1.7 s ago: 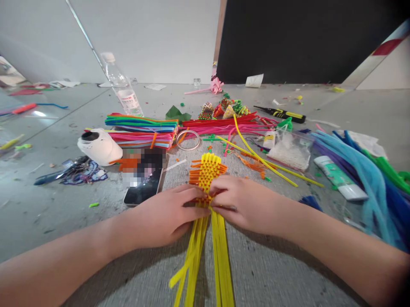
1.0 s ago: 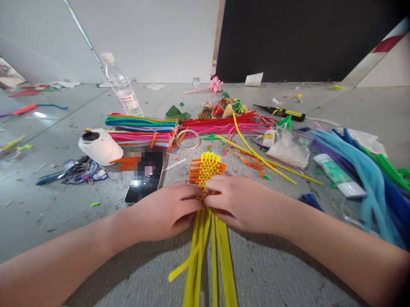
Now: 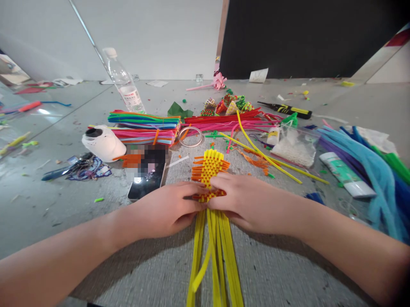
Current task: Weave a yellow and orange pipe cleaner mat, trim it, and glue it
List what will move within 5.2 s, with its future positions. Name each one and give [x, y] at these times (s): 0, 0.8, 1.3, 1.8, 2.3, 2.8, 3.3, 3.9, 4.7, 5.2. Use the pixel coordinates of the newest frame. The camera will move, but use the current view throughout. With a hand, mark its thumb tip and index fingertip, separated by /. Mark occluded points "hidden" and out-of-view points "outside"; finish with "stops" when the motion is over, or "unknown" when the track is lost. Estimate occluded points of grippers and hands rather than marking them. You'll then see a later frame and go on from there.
left hand: [197, 214]/[207, 213] [203, 222]/[205, 214] [201, 223]/[206, 218] [201, 228]/[202, 216] [200, 226]/[206, 215] [198, 228]/[208, 214] [202, 258]/[214, 244] outside/[219, 306] [213, 283]/[217, 279] [202, 234]/[176, 253]
right hand: [223, 208]/[210, 212] [208, 210]/[214, 212] [210, 211]/[214, 213] [211, 267]/[214, 260] outside/[228, 301] [218, 306]/outside [223, 171]/[226, 177] [216, 183]/[224, 186] stops

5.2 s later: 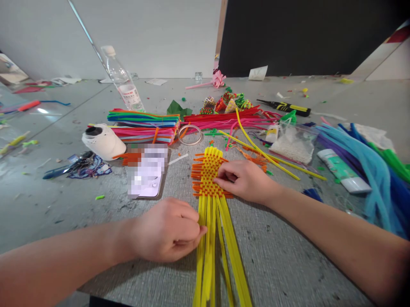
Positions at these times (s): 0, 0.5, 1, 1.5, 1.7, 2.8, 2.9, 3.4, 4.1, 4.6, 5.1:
left hand: [201, 228]/[176, 246] [198, 239]/[171, 255] [200, 218]/[182, 216] [204, 217]/[186, 219] [204, 220]/[188, 221] [200, 223]/[198, 222] [200, 223]/[198, 223] [193, 208]/[200, 218] [196, 212]/[203, 193] [199, 217]/[202, 207] [185, 208]/[202, 203]

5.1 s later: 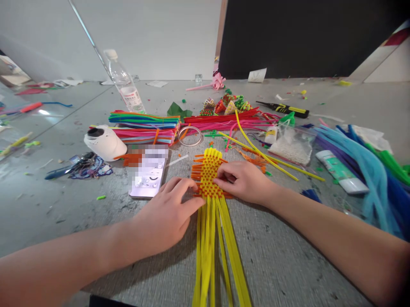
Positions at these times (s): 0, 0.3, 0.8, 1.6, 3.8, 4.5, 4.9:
left hand: [185, 208]/[202, 204] [187, 211]/[205, 211] [190, 213]/[209, 212] [193, 217]/[206, 214] [195, 216]/[208, 210] stops
right hand: [216, 181]/[222, 183] [216, 183]/[222, 187] [210, 220]/[216, 205] [207, 231]/[213, 206] unknown

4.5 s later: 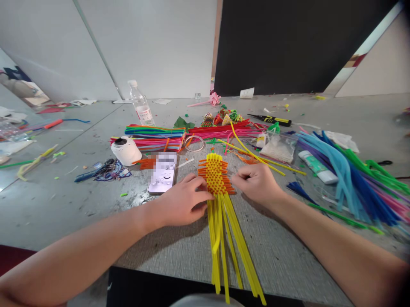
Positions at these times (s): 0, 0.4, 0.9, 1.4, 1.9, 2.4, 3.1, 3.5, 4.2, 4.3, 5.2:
left hand: [205, 205]/[213, 201] [205, 204]/[213, 200] [205, 204]/[214, 200] [205, 204]/[213, 200] [204, 204]/[214, 199] [201, 188]/[197, 167] [202, 200]/[210, 191] [204, 201]/[210, 192] [204, 201]/[210, 193] [204, 201]/[211, 192] [200, 188]/[203, 182]
right hand: [236, 177]/[252, 182] [234, 181]/[240, 182] [225, 178]/[232, 182] [226, 175]/[245, 186] [234, 183]/[247, 187] [232, 182]/[245, 187] [233, 180]/[246, 185] [235, 182]/[244, 184] [224, 177]/[240, 189] [227, 170]/[244, 187] [221, 179]/[224, 161]

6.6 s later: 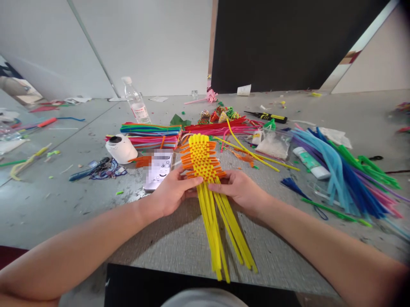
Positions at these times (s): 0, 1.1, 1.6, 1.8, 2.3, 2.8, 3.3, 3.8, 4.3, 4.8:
yellow and orange woven pipe cleaner mat: [205, 171] [200, 174] [201, 183] [203, 189] [202, 196] [202, 202] [202, 205] [201, 209] [204, 200] [205, 200]
left hand: [205, 178]/[200, 167] [208, 182]/[206, 172] [203, 175]/[202, 167] [206, 181]/[206, 173] [210, 183]/[208, 174] [208, 182]/[205, 177] [209, 184]/[206, 176] [211, 183]/[210, 180] [199, 171]/[190, 176] [205, 180]/[202, 164]
right hand: [206, 187]/[204, 182] [203, 190]/[208, 182] [210, 178]/[212, 185] [210, 179]/[211, 180] [210, 181]/[208, 186] [207, 185]/[212, 190] [207, 181]/[210, 187] [211, 177]/[211, 183] [213, 174]/[213, 181] [211, 180]/[212, 181]

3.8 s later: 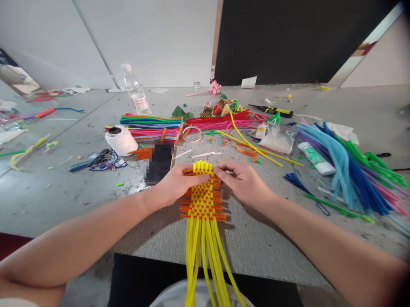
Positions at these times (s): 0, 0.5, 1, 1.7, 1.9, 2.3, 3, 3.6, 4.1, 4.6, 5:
yellow and orange woven pipe cleaner mat: [202, 202] [206, 193] [206, 193] [207, 197] [208, 199] [206, 198] [204, 196] [202, 199] [204, 198] [205, 198] [214, 189]
left hand: [213, 176]/[212, 174] [201, 164]/[191, 169] [207, 173]/[205, 157] [209, 173]/[209, 159] [207, 173]/[208, 161] [205, 173]/[207, 158] [209, 179]/[206, 161] [209, 182]/[205, 162] [210, 184]/[205, 160] [211, 187]/[206, 160] [205, 179]/[202, 151]
right hand: [213, 170]/[213, 177] [216, 167]/[215, 174] [213, 174]/[214, 175] [213, 175]/[217, 171] [213, 177]/[215, 172] [213, 175]/[214, 166] [212, 180]/[209, 167] [212, 185]/[209, 170] [211, 188]/[208, 171] [211, 184]/[210, 168] [211, 182]/[212, 164]

